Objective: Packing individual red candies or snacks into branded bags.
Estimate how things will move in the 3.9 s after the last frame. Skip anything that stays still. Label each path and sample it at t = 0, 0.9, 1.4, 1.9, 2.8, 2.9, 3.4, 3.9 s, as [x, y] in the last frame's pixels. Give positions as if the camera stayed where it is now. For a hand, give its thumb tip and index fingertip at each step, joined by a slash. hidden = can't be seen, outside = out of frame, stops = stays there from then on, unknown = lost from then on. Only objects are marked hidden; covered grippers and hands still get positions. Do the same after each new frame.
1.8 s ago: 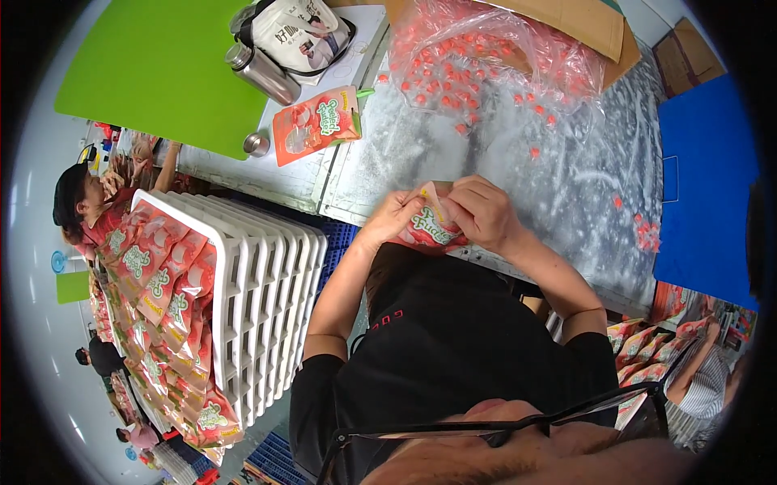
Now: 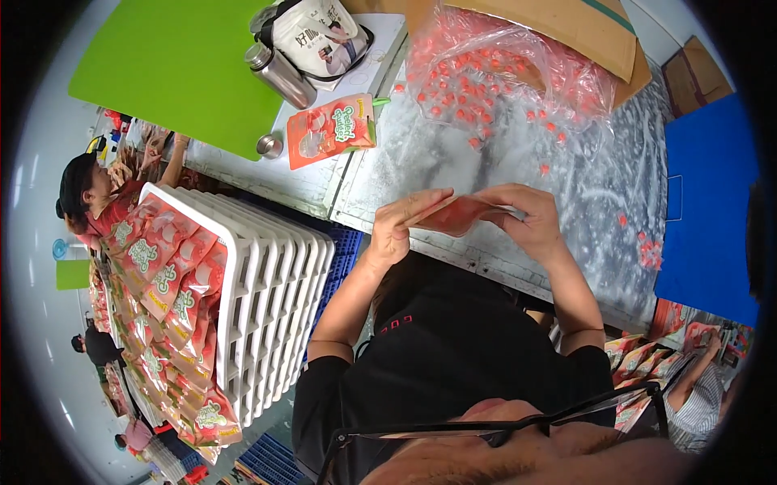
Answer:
red peach candy pouch: [454, 216] [438, 215] [432, 217] [431, 219] [408, 217] [385, 211] [150, 292] [173, 268]
left hand: [404, 231]/[438, 190] [426, 184]/[429, 179] [462, 233]/[441, 194] [424, 189]/[423, 182] [374, 176]/[395, 178] [332, 177]/[354, 172] [151, 298]/[142, 293] [188, 212]/[169, 205]
right hand: [490, 217]/[483, 188] [452, 181]/[446, 177] [448, 183]/[443, 181] [446, 185]/[440, 180] [432, 167]/[423, 166] [429, 151]/[413, 151] [440, 161]/[430, 164] [445, 168]/[439, 169]

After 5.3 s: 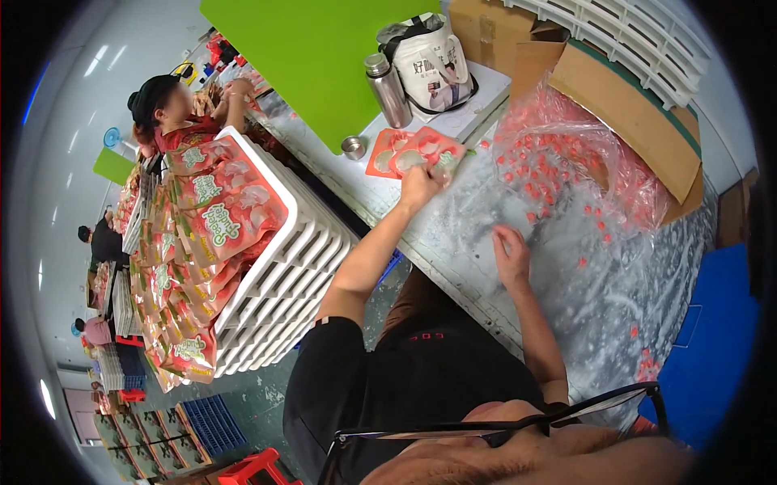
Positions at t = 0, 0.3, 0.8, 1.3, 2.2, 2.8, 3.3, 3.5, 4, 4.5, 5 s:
red peach candy pouch: [429, 154] [452, 216] [448, 235] [452, 277] [447, 271] [437, 266] [436, 265] [436, 263] [455, 267] [465, 265] [455, 244]
handful of red wrapped candies: hidden hidden hidden hidden [548, 262] [545, 262] [536, 269] [536, 268] [526, 277] [504, 252] hidden
left hand: [447, 179]/[433, 182] [466, 228]/[459, 232] [481, 258]/[481, 254] [455, 291]/[486, 253] [446, 281]/[458, 238] [437, 276]/[447, 232] [435, 277]/[447, 233] [434, 275]/[448, 233] [449, 280]/[467, 232] [470, 287]/[489, 238] [460, 260]/[448, 211]
right hand: [493, 238]/[493, 228] [471, 248]/[474, 232] [449, 282]/[450, 262] [471, 284]/[465, 273] [584, 256]/[579, 240] [583, 256]/[573, 237] [516, 273]/[522, 249] [550, 266]/[555, 243] [511, 281]/[518, 265] [498, 250]/[500, 240] [509, 178]/[510, 169]

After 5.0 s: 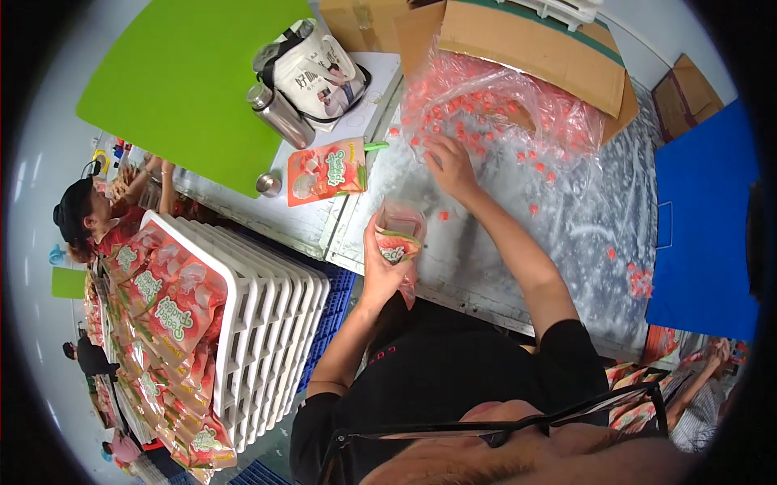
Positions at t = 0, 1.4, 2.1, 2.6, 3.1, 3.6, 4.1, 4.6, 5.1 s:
red peach candy pouch: [398, 244] [388, 256] [400, 248] [414, 246] [405, 246] [398, 254] [394, 257] [400, 254] [392, 243]
handful of red wrapped candies: [435, 145] [463, 217] [433, 235] [425, 226] hidden hidden hidden hidden hidden
handful of red wrapped candies: hidden hidden hidden [477, 150] [473, 144] [477, 207] [482, 219] [462, 228] [445, 215]
left hand: [409, 257]/[379, 215] [400, 266]/[375, 228] [421, 261]/[412, 217] [428, 264]/[414, 214] [414, 263]/[395, 218] [406, 270]/[388, 228] [402, 274]/[386, 233] [421, 265]/[391, 226] [408, 254]/[375, 213]
right hand: [429, 158]/[427, 148] [460, 225]/[456, 202] [437, 228]/[436, 216] [424, 209]/[420, 208] [453, 155]/[464, 139] [506, 186]/[489, 175] [482, 234]/[487, 201] [456, 234]/[453, 225] [432, 216]/[431, 210]

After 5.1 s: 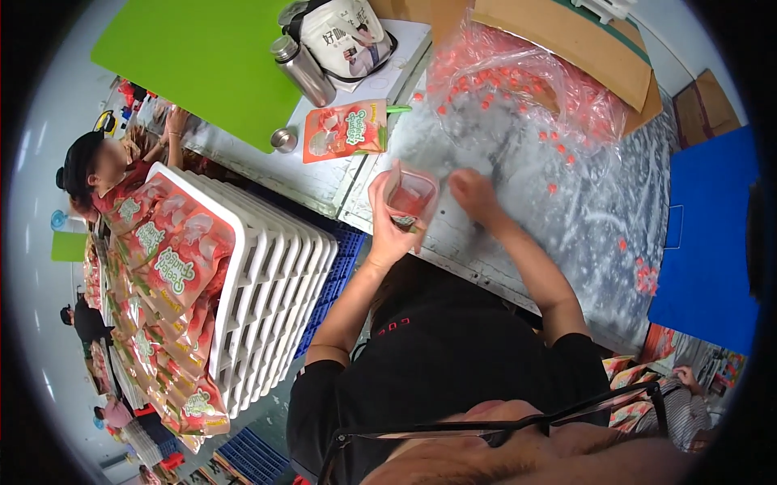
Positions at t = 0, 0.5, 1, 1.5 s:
red peach candy pouch: [408, 206] [436, 203] [428, 201] [424, 258]
handful of red wrapped candies: [463, 183] [446, 187] hidden hidden
left hand: [423, 218]/[392, 174] [448, 217]/[417, 166] [456, 222]/[405, 170] [440, 254]/[444, 222]
right hand: [448, 184]/[448, 177] [455, 161]/[445, 152] [445, 217]/[434, 196] [454, 233]/[442, 229]

